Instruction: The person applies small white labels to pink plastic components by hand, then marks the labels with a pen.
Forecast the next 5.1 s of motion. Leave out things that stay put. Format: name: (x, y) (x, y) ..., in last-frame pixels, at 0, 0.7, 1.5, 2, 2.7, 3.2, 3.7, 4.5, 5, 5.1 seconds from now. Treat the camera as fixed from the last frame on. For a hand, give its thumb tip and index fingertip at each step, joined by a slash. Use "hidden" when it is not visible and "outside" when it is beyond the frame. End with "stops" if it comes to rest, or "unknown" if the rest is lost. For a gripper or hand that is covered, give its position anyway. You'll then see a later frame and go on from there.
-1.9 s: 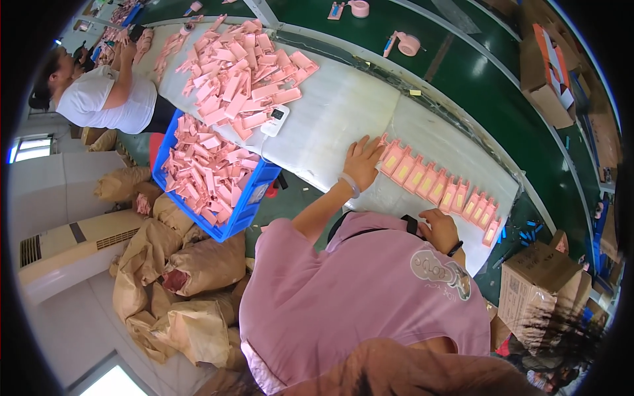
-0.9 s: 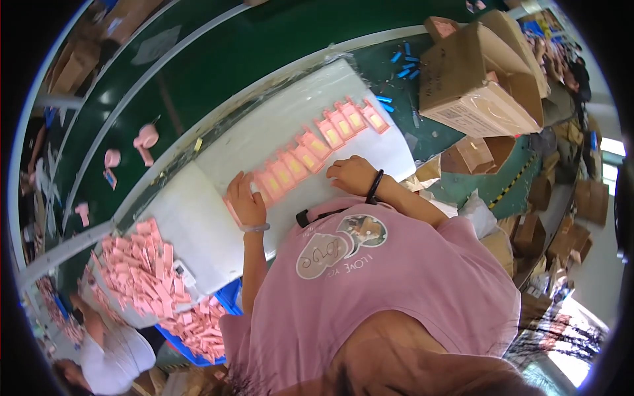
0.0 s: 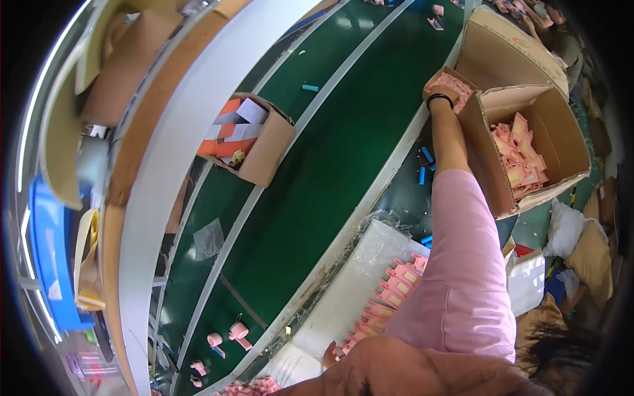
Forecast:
small pink plastic piece: hidden hidden hidden (364, 311) (363, 352) (371, 354) (387, 343) (410, 350) (415, 308) (427, 276)
left hand: (322, 319)/(316, 307) (340, 349)/(334, 339) (344, 363)/(341, 354) (361, 355)/(356, 348) (362, 360)/(357, 352) (367, 356)/(371, 349) (379, 347)/(384, 337) (402, 351)/(405, 347) stops
right hand: (436, 92)/(439, 94) (439, 94)/(442, 94) (425, 79)/(429, 79) (358, 302)/(354, 301) (361, 352)/(358, 348) (382, 354)/(375, 352) (399, 345)/(392, 344) (417, 349)/(416, 342) (422, 307)/(415, 303) (430, 281)/(424, 275)

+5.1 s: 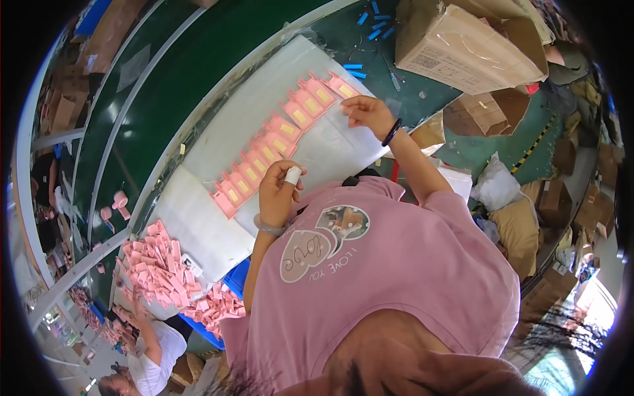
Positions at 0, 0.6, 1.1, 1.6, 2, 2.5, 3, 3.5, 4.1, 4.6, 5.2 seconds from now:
thin pen-like tool: (393, 79) (393, 79) (393, 79) (393, 79) (393, 79) hidden hidden hidden (331, 161) (265, 200) (265, 199)
left hand: (295, 172)/(297, 166) (283, 175)/(283, 165) (272, 158)/(273, 151) (261, 165)/(257, 150) (273, 177)/(276, 162) (284, 181)/(280, 172) (254, 189)/(247, 176) (227, 202)/(215, 186) (228, 207)/(223, 200) (253, 221)/(251, 215) (252, 229)/(245, 217)
right hand: (346, 111)/(341, 107) (361, 3)/(359, 2) (310, 31)/(306, 35) (268, 157)/(272, 163) (283, 164)/(287, 171) (396, 75)/(400, 68) (413, 71)/(414, 61) (408, 69)/(403, 58) (307, 139)/(308, 146) (258, 205)/(261, 214) (255, 210)/(260, 214)

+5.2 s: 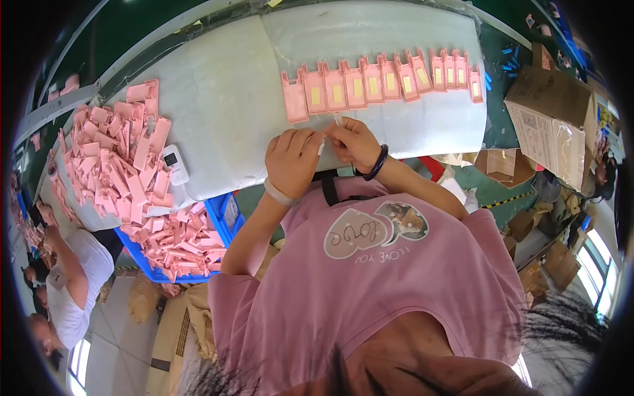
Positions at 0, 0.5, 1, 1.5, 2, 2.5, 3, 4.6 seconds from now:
thin pen-like tool: (337, 123) (315, 132) (314, 133) (310, 132) (311, 133) (314, 134) (314, 133) (360, 116)
left hand: (311, 151)/(321, 133) (285, 115)/(291, 104) (289, 90)/(292, 85) (286, 99)/(286, 90) (282, 115)/(289, 86) (284, 108)/(293, 87) (283, 93)/(291, 87) (293, 112)/(296, 85)
right hand: (327, 129)/(331, 137) (317, 132)/(311, 119) (318, 133)/(301, 111) (316, 133)/(300, 112) (317, 135)/(300, 114) (319, 136)/(300, 113) (319, 136)/(299, 112) (344, 124)/(351, 126)

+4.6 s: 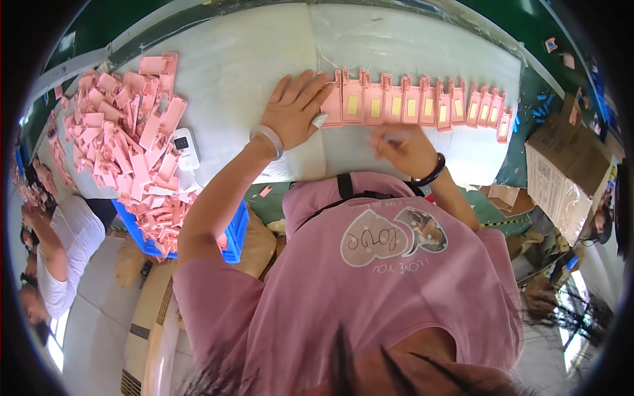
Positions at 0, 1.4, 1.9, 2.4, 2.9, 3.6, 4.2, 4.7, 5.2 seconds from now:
thin pen-like tool: (392, 138) (372, 94) (373, 95) (368, 97) (375, 96) (376, 91) (365, 90) (357, 89) (365, 97)
left hand: (321, 113)/(330, 86) (320, 117)/(335, 88) (322, 115)/(335, 87) (322, 115)/(334, 87) (323, 115)/(335, 87) (321, 115)/(335, 87) (319, 118)/(335, 91) (319, 117)/(333, 90) (309, 110)/(326, 82)
right hand: (374, 141)/(379, 143) (345, 84)/(351, 88) (347, 85)/(351, 88) (344, 86)/(349, 86) (347, 87)/(352, 89) (350, 81)/(351, 87) (337, 85)/(340, 88) (332, 82)/(336, 85) (352, 98)/(354, 100)

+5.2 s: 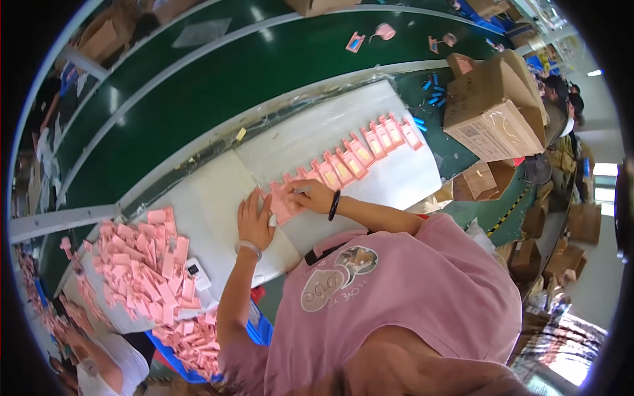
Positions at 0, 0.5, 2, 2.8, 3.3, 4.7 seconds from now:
thin pen-like tool: (297, 192) (328, 112) hidden hidden hidden hidden
left hand: (271, 221)/(270, 196) (261, 211)/(256, 191) (319, 205)/(320, 188) unknown
right hand: (289, 197)/(292, 198) (347, 124)/(342, 123) unknown

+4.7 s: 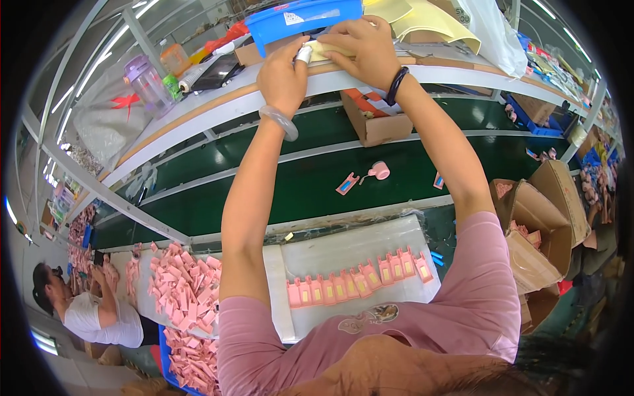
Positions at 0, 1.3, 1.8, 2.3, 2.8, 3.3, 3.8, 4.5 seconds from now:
thin pen-like tool: hidden hidden (342, 186) (298, 283) hidden hidden hidden hidden
pink housing with blue battery: (348, 184) (348, 184) (348, 184) (348, 184) (348, 184) (348, 184) (300, 187) (322, 198)
round pink head with wire: (379, 170) (379, 170) (379, 170) (379, 170) (379, 170) (379, 170) (379, 170) (329, 212)
right hand: (331, 49)/(325, 42) (326, 51)/(327, 46) (351, 187)/(349, 184) (300, 288)/(302, 286) (301, 294)/(301, 290) (308, 288)/(309, 284) (346, 251)/(345, 249) (335, 229)/(334, 225)

